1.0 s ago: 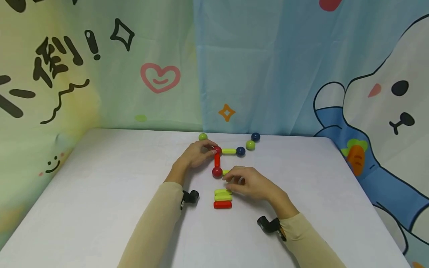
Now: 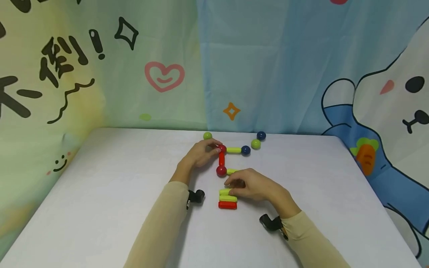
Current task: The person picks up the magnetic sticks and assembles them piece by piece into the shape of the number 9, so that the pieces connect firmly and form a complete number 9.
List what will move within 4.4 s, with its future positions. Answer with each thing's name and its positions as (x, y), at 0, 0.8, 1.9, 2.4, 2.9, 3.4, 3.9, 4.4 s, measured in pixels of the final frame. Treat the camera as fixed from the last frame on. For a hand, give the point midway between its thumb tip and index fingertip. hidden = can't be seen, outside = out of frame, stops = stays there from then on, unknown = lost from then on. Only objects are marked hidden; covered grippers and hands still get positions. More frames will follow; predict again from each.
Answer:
yellow-green magnetic stick: (227, 192) (234, 175) (249, 157) (253, 159) (248, 160) stops
right hand: (233, 189) (239, 172) (253, 157) (257, 158) (254, 158) (253, 160) (255, 160) (260, 155)

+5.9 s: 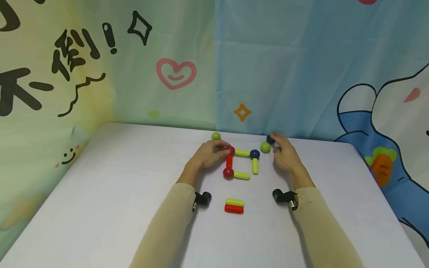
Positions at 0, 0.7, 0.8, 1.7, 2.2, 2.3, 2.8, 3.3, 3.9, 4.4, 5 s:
blue magnetic ball: (270, 139) (280, 149) (281, 150) (279, 168) (268, 173) (266, 173) (264, 174) (262, 178) (262, 180) (260, 180) (257, 179)
left hand: (234, 149) (234, 149) (234, 149) (233, 149) (239, 143) (243, 145) (258, 160) (260, 164) stops
right hand: (278, 140) (279, 148) (280, 149) (279, 166) (270, 172) (268, 172) (268, 174) (267, 177) (267, 178) (265, 179) (263, 179)

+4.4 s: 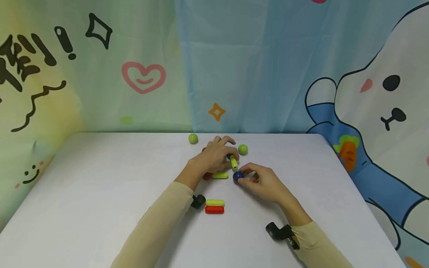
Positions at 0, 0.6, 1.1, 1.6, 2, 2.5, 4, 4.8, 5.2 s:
left hand: (240, 162) (239, 163) (238, 163) (238, 163) (229, 163) (226, 175) (213, 162) (209, 163) (209, 165)
right hand: (243, 176) (242, 176) (242, 175) (241, 175) (240, 175) (240, 175) (242, 174) (230, 184) (224, 192)

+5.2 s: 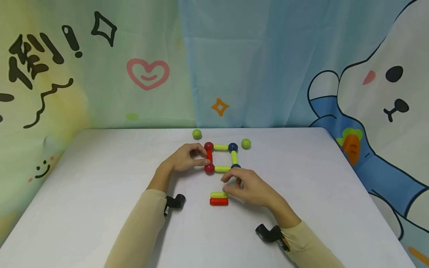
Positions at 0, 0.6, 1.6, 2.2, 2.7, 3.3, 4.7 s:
yellow-green magnetic stick: (219, 195) (219, 195) (227, 192) (233, 183) (237, 182) stops
right hand: (228, 185) (224, 190) (231, 191) (238, 185) (242, 183) (243, 184) (245, 176)

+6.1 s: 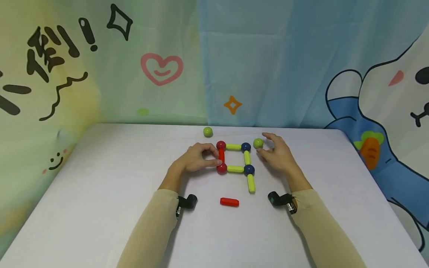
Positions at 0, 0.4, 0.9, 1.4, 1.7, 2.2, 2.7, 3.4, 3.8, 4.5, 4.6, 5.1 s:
green magnetic ball: (258, 144) (258, 145) (261, 148) (266, 157) (264, 166) (263, 174) (264, 185) (259, 197) (257, 198) stops
right hand: (265, 141) (263, 144) (264, 145) (269, 156) (266, 164) (266, 173) (267, 184) (264, 196) (262, 198) stops

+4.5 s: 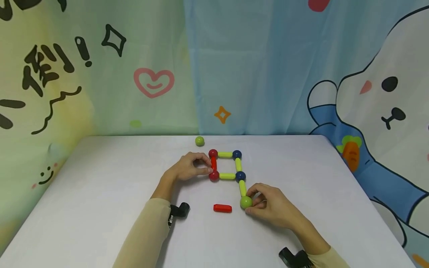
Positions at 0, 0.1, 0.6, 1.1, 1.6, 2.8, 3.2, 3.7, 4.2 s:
left hand: (216, 168) (216, 168) (214, 165) (210, 168) (210, 175) (226, 205) (228, 206) (228, 203) (232, 203)

